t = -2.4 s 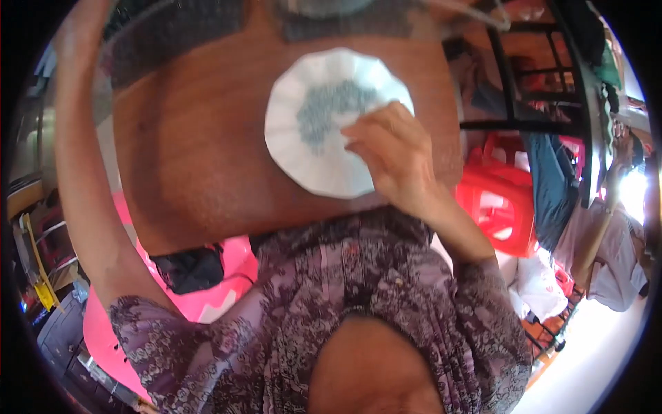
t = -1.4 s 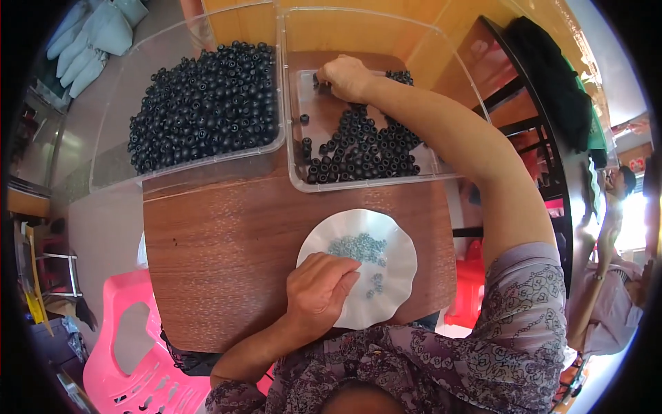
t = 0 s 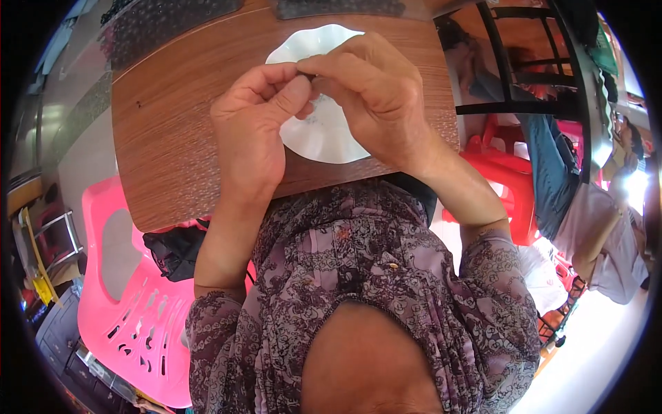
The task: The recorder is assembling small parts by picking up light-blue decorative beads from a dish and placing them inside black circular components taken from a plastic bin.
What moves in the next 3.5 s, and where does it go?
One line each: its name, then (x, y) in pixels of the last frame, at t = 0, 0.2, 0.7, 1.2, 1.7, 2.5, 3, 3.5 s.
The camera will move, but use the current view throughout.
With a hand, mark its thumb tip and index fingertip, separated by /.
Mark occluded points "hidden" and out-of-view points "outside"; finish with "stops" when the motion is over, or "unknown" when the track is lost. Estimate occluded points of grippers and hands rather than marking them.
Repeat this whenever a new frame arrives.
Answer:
black round bead shell: (308, 77) (270, 84) (257, 101) (266, 103) (318, 110) (342, 97) (341, 74) (321, 71)
left hand: (303, 77)/(305, 69) (260, 85)/(272, 79) (247, 107)/(256, 95) (256, 107)/(265, 95) (314, 116)/(317, 101) (335, 98)/(347, 91) (332, 71)/(344, 71) (312, 71)/(326, 67)
right hand: (328, 85)/(315, 71) (337, 112)/(327, 99) (341, 124)/(332, 117) (332, 125)/(325, 117) (350, 118)/(353, 106) (353, 93)/(361, 99) outside outside

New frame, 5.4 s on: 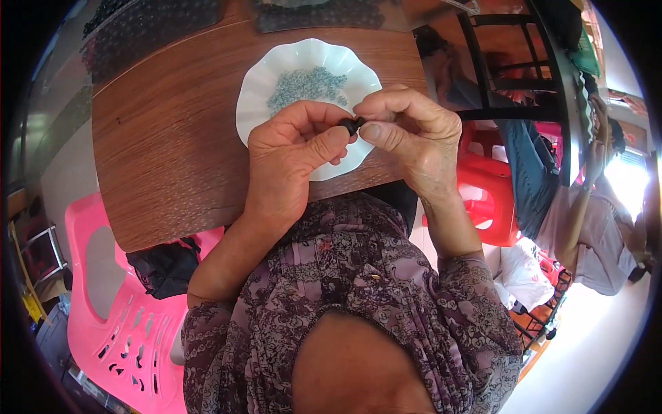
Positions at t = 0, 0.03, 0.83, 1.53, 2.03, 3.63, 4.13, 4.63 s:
black round bead shell: (348, 126) (348, 126) (353, 123) (350, 115) (347, 115) (338, 114) (313, 91) hidden
left hand: (346, 130)/(346, 116) (346, 131)/(346, 117) (350, 125)/(350, 114) (342, 113)/(348, 106) (342, 112)/(347, 100) (329, 112)/(326, 88) (305, 97)/(301, 71) unknown
right hand: (364, 131)/(363, 114) (365, 131)/(363, 114) (370, 126)/(368, 111) (354, 131)/(358, 104) (349, 133)/(353, 103) (331, 125)/(343, 104) (329, 126)/(340, 69) (328, 118)/(325, 110)

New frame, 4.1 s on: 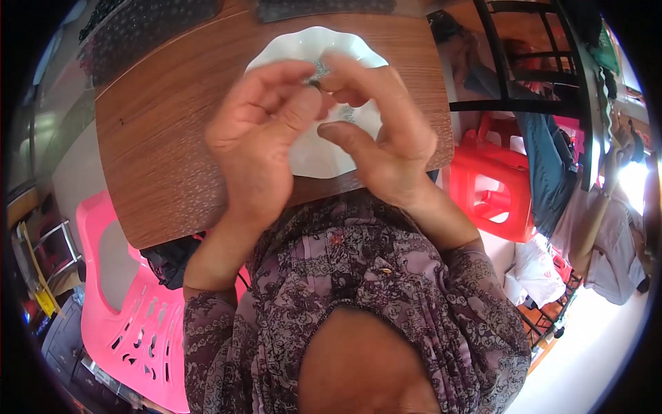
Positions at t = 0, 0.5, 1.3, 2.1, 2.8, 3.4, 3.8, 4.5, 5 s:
black round bead shell: hidden hidden hidden outside (341, 81) (342, 96) (331, 96) (338, 104) (327, 101)
right hand: (335, 119)/(342, 60) (337, 110)/(332, 102) (353, 103)/(359, 91) (378, 106)/(381, 89) (382, 104)/(391, 89) (361, 108)/(360, 95) (352, 101)/(350, 93) (345, 108)/(343, 106) (343, 109)/(342, 108)

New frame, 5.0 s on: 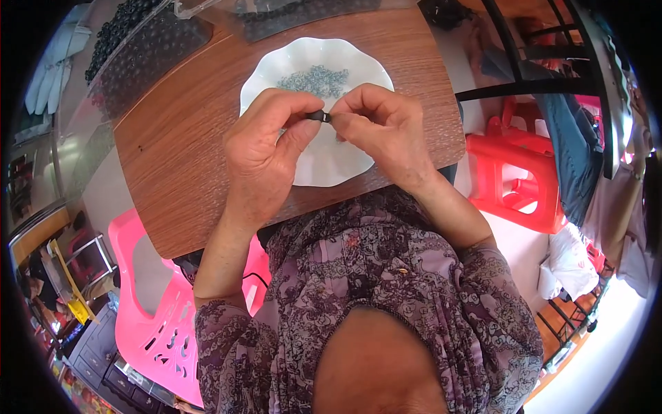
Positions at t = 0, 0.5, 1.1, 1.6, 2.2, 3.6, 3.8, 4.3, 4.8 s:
black round bead shell: (316, 115) (285, 104) (268, 124) (295, 132) (319, 130) (313, 99) (315, 103) (324, 121) (332, 130)
small black plug: (327, 118) (332, 107) hidden hidden hidden hidden hidden (349, 119) (349, 123)
tiny light-blue insert: hidden hidden hidden (323, 116) hidden (314, 98) (316, 102) (327, 121) (335, 129)
left hand: (314, 123)/(315, 104) (287, 111)/(288, 96) (257, 128)/(273, 115) (286, 137)/(293, 118) (315, 133)/(318, 120) (299, 100)/(323, 90) (298, 109)/(317, 96) (318, 127)/(321, 106) (326, 136)/(328, 115)
right hand: (335, 120)/(335, 118) (335, 117)/(342, 110) (332, 125)/(332, 116) (334, 121)/(325, 106) (335, 128)/(328, 118) (336, 139)/(319, 121) (330, 129)/(321, 119) (359, 119)/(352, 105) (361, 116)/(354, 110)

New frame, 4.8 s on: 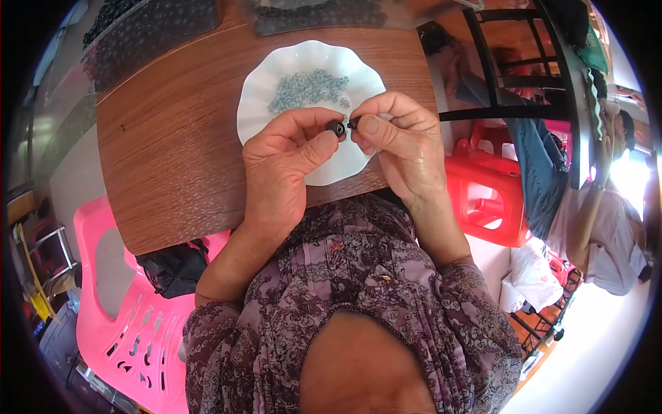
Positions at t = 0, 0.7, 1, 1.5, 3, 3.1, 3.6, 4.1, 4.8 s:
black round bead shell: (336, 128) (343, 132) (342, 130) (347, 132) (352, 129) (351, 130) (286, 92) (191, 50) hidden
left hand: (331, 132)/(333, 114) (344, 140)/(342, 122) (341, 138)/(340, 120) (341, 132)/(345, 121) (336, 123)/(345, 128) (335, 124)/(345, 129) (340, 127)/(348, 130) (197, 58)/(185, 38) (244, 47)/(242, 25)
right hand: (367, 118)/(359, 113) (362, 126)/(362, 122) (362, 129)/(358, 122) (363, 127)/(361, 122) (357, 139)/(363, 118) (353, 135)/(362, 117) (351, 140)/(356, 120) (390, 112)/(398, 82) outside

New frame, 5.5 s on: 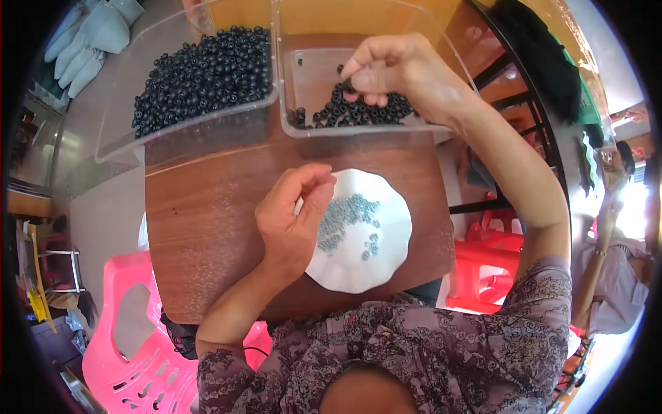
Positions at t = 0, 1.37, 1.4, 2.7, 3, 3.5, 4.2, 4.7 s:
black round bead shell: (349, 86) (314, 219) (314, 217) (324, 228) (335, 232) (353, 242) (362, 227) (340, 210)
tiny light-blue insert: hidden hidden hidden (359, 230) (362, 235) (358, 242) (363, 226) (344, 212)
left hand: (326, 186)/(324, 171) (303, 218)/(315, 207) (303, 216)/(315, 206) (316, 227)/(325, 214) (330, 233)/(335, 219) (350, 243)/(355, 229) (355, 226)/(365, 219) (338, 216)/(345, 207)
right hand: (351, 80)/(348, 81) (384, 236)/(382, 231) (380, 237)/(377, 234) (366, 232)/(371, 229) (370, 241)/(374, 236) (366, 246)/(368, 239) (399, 174)/(399, 178) (310, 54)/(312, 51)

